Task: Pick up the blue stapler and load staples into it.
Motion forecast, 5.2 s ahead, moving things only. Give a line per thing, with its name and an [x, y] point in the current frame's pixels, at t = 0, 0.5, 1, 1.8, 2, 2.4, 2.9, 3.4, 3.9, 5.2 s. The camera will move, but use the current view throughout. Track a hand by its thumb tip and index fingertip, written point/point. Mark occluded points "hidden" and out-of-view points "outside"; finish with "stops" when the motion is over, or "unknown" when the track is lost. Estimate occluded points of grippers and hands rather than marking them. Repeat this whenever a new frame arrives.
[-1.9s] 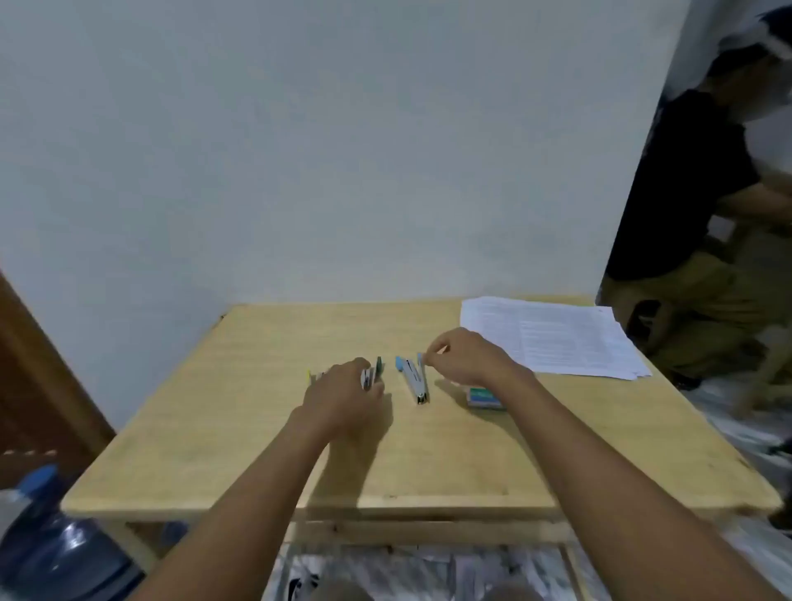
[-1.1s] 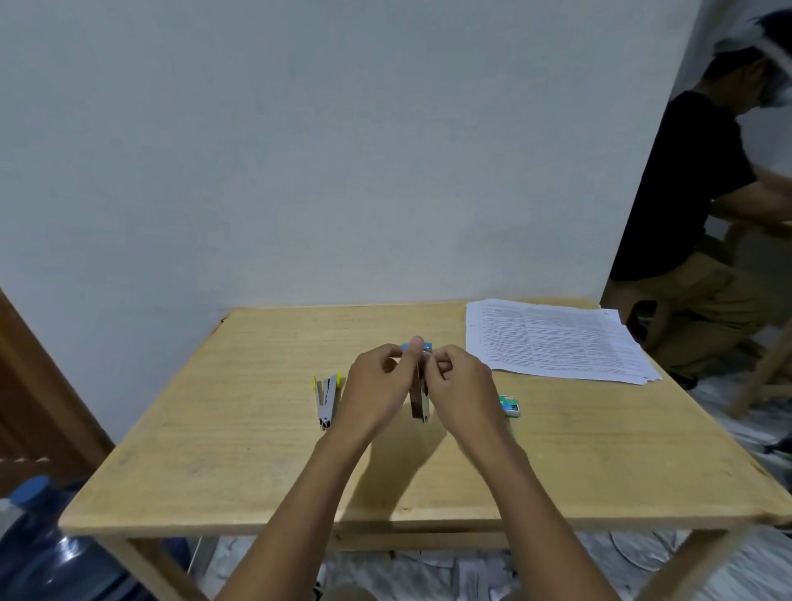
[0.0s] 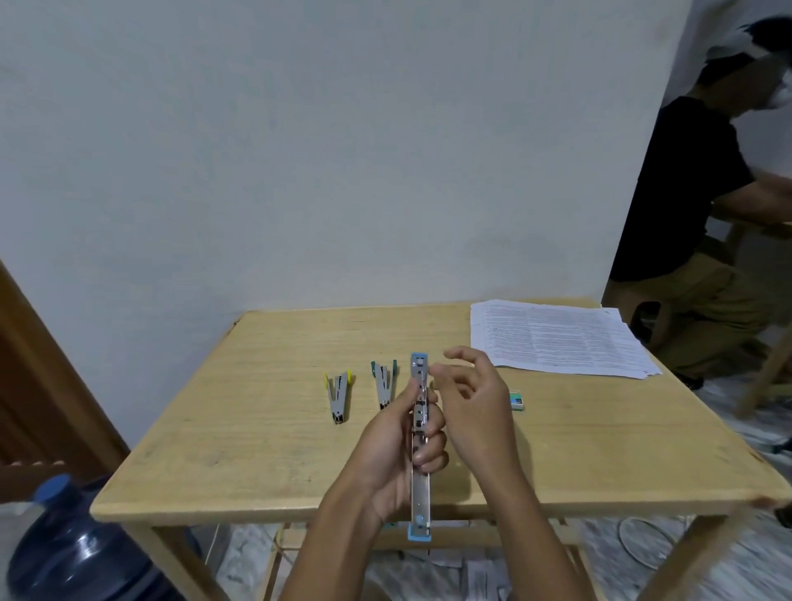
blue stapler: [420, 440] [418, 444] [406, 436] [402, 439] [403, 439] [405, 444] [408, 444] [436, 393] [427, 382] [423, 408]
small staple fragment: hidden hidden hidden hidden hidden hidden hidden hidden [412, 422] [460, 395]
left hand: [422, 377]/[438, 405] [415, 379]/[442, 401] [403, 377]/[420, 398] [410, 387]/[433, 394] [408, 386]/[429, 395] [408, 393]/[431, 393] [409, 397]/[430, 398] [424, 391]/[432, 392] [410, 382]/[433, 389] [416, 408]/[419, 425]
right hand: [437, 363]/[440, 354] [426, 377]/[414, 380] [420, 412]/[415, 416] [425, 383]/[398, 385] [429, 385]/[399, 394] [431, 394]/[400, 401] [465, 377]/[429, 377] [440, 410]/[420, 398] [436, 407]/[417, 389] [495, 394]/[499, 378]

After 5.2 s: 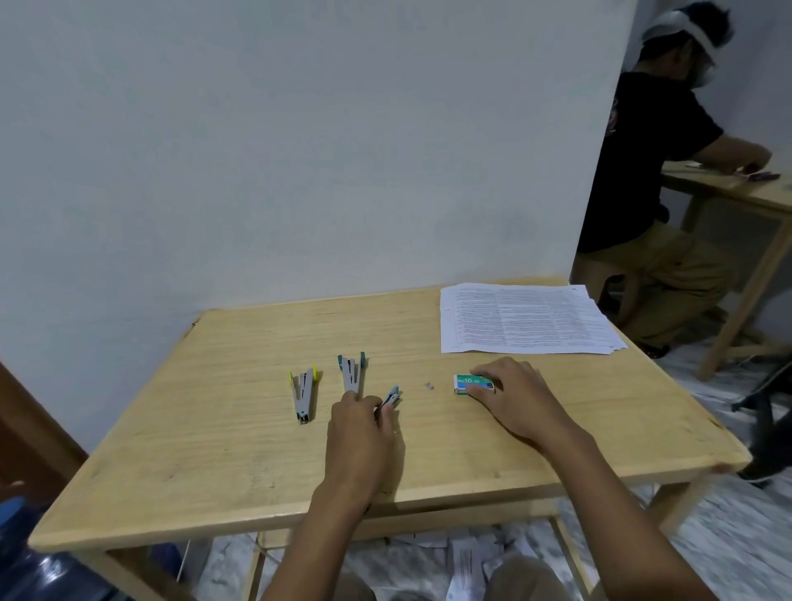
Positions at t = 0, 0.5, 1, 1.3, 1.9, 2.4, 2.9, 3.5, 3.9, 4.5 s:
blue stapler: [381, 406] [384, 420] [384, 420] [384, 420] [384, 420] [384, 420] [384, 420] [384, 420] [384, 420] [369, 442]
green and blue staple box: [474, 384] [487, 403] [482, 406] [486, 407] [485, 405] [480, 403] [484, 402] [483, 407] [493, 405] [493, 405]
strip of staples: hidden hidden hidden hidden hidden hidden hidden hidden [476, 364] [415, 391]
left hand: [385, 400]/[389, 418] [484, 408]/[469, 383] [481, 407]/[474, 392] [467, 413]/[471, 404] [469, 412]/[469, 405] [467, 413]/[470, 404] [467, 411]/[470, 403] [467, 412]/[463, 396] [424, 370]/[418, 351] [387, 397]/[386, 416]
right hand: [466, 380]/[470, 364] [492, 400]/[488, 375] [495, 394]/[494, 392] [493, 408]/[488, 390] [467, 400]/[464, 396] [464, 402]/[467, 405] [465, 404]/[467, 402] [482, 362]/[475, 353] [481, 364]/[475, 360] [425, 386]/[421, 384]

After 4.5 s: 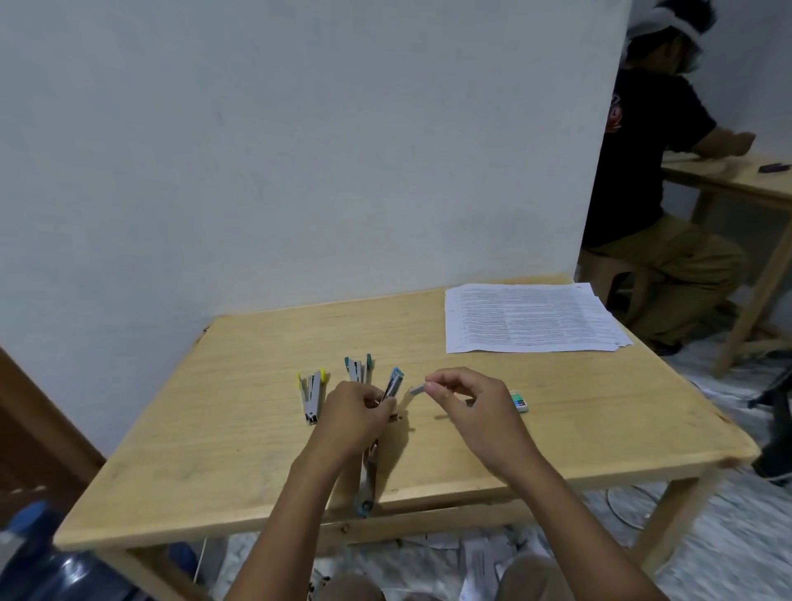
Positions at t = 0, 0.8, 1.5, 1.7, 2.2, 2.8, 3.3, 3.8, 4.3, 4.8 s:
blue stapler: [372, 440] [374, 440] [365, 441] [363, 442] [363, 442] [359, 443] [355, 439] [352, 440] [351, 439] [358, 404]
strip of staples: [418, 390] [397, 395] [391, 396] [389, 398] hidden hidden hidden hidden hidden hidden
left hand: [392, 397]/[392, 416] [393, 397]/[407, 405] [389, 398]/[410, 408] [389, 399]/[404, 406] [389, 404]/[401, 408] [388, 404]/[400, 409] [385, 400]/[406, 406] [383, 398]/[394, 410] [374, 394]/[384, 394] [375, 396]/[396, 391]
right hand: [428, 385]/[424, 383] [401, 396]/[399, 394] [394, 398]/[390, 396] [391, 399]/[388, 395] [404, 417]/[390, 411] [407, 407]/[391, 392] [394, 408]/[391, 402] [388, 395]/[387, 391] [361, 496]/[366, 453] [392, 422]/[392, 411]

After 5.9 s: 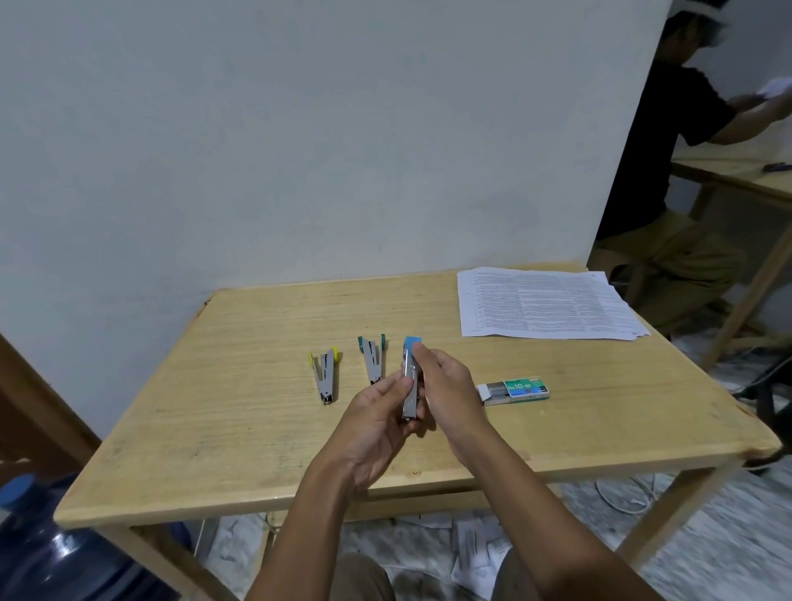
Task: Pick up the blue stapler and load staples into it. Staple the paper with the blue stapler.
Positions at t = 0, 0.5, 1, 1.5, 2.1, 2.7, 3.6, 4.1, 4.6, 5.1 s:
blue stapler: [411, 378] [517, 334] [614, 319] [605, 315] [624, 318] [587, 305] [574, 260] [538, 271] [540, 302] [547, 298]
printed paper sheets: [544, 304] [544, 304] [544, 304] [551, 300] [515, 296] [465, 291] [437, 278] [453, 359] [442, 358] [447, 338]
left hand: [415, 378]/[430, 379] [423, 360]/[432, 368] [502, 302]/[456, 308] [514, 315]/[472, 315] [458, 298]/[443, 294] [382, 283]/[391, 290] [426, 298]/[420, 280] [417, 318]/[417, 327] [402, 310]/[397, 303] [399, 312]/[401, 307]
right hand: [416, 342]/[403, 369] [524, 310]/[509, 332] [599, 308]/[611, 337] [593, 305]/[600, 334] [591, 298]/[598, 323] [549, 300]/[557, 293] [540, 247]/[545, 257] [508, 270]/[506, 282] [498, 317]/[498, 318] [505, 304]/[516, 309]

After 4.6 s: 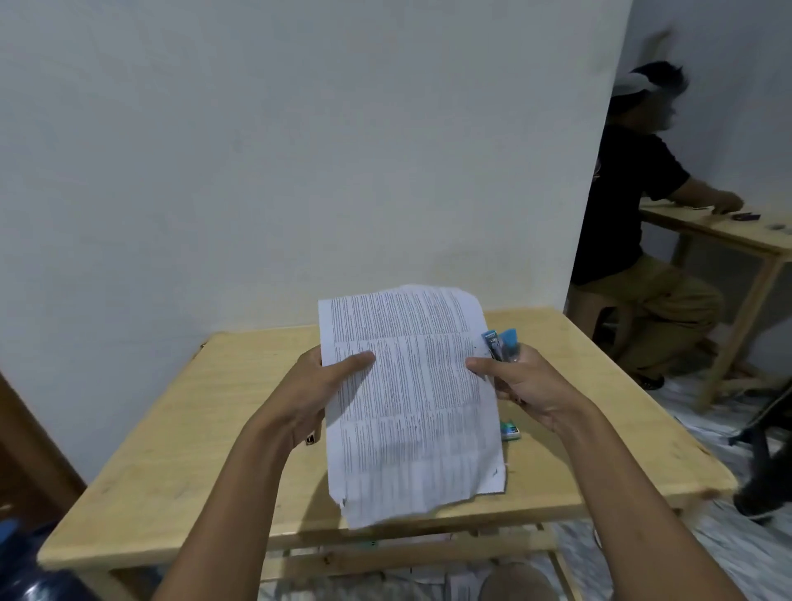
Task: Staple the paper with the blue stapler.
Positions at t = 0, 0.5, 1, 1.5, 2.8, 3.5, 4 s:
blue stapler: [502, 347] [508, 344] [520, 338] [524, 334] [526, 363] [506, 389] [504, 392]
printed paper sheets: [411, 399] [416, 381] [416, 366] [420, 404] [409, 388] [401, 373] [400, 354]
left hand: [374, 354]/[372, 347] [373, 356]/[375, 352] [358, 358]/[365, 349] [353, 370]/[368, 359] [368, 373]/[369, 363] [369, 384]/[362, 378] [387, 394]/[385, 379]
right hand: [464, 361]/[468, 361] [471, 349]/[482, 353] [481, 343]/[480, 339] [488, 344]/[493, 341] [482, 357]/[491, 348] [466, 389]/[482, 395] [462, 378]/[478, 389]

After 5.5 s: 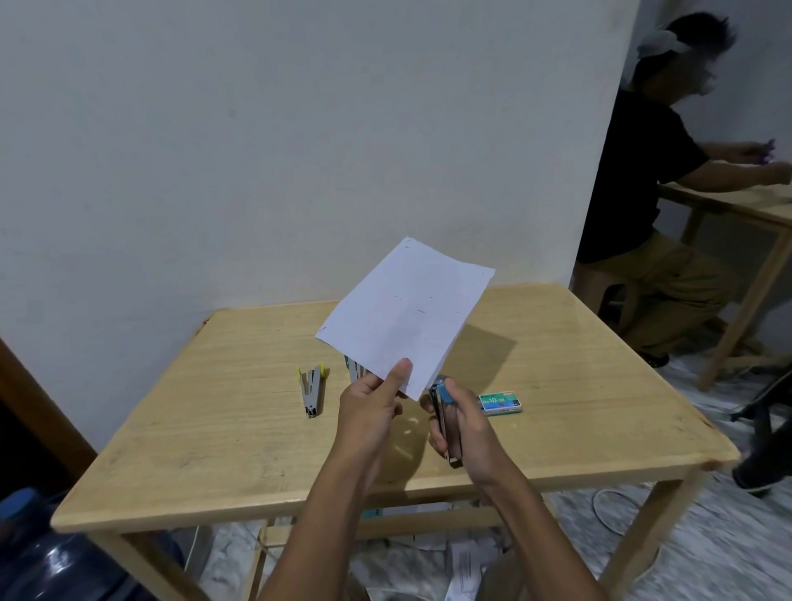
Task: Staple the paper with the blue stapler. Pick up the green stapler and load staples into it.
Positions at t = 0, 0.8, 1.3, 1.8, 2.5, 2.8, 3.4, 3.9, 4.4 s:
blue stapler: [447, 419] [445, 420] [443, 423] [463, 409] [558, 341] [575, 318] [562, 333] [458, 329] [427, 306]
printed paper sheets: [407, 313] [412, 320] [402, 368] [407, 362] [461, 324] [500, 309] [522, 311] stops
left hand: [407, 362]/[416, 364] [417, 369]/[417, 387] [402, 361]/[409, 373] [402, 355]/[406, 369] [414, 331]/[416, 334] [467, 313]/[467, 315] [503, 316]/[488, 319] [379, 365]/[361, 359] [370, 368]/[365, 364]
right hand: [442, 378]/[423, 407] [436, 369]/[420, 398] [429, 380]/[411, 400] [458, 355]/[425, 380] [532, 326]/[532, 341] [549, 311]/[550, 321] [544, 320]/[544, 323] [452, 333]/[460, 336] [420, 305]/[436, 312]

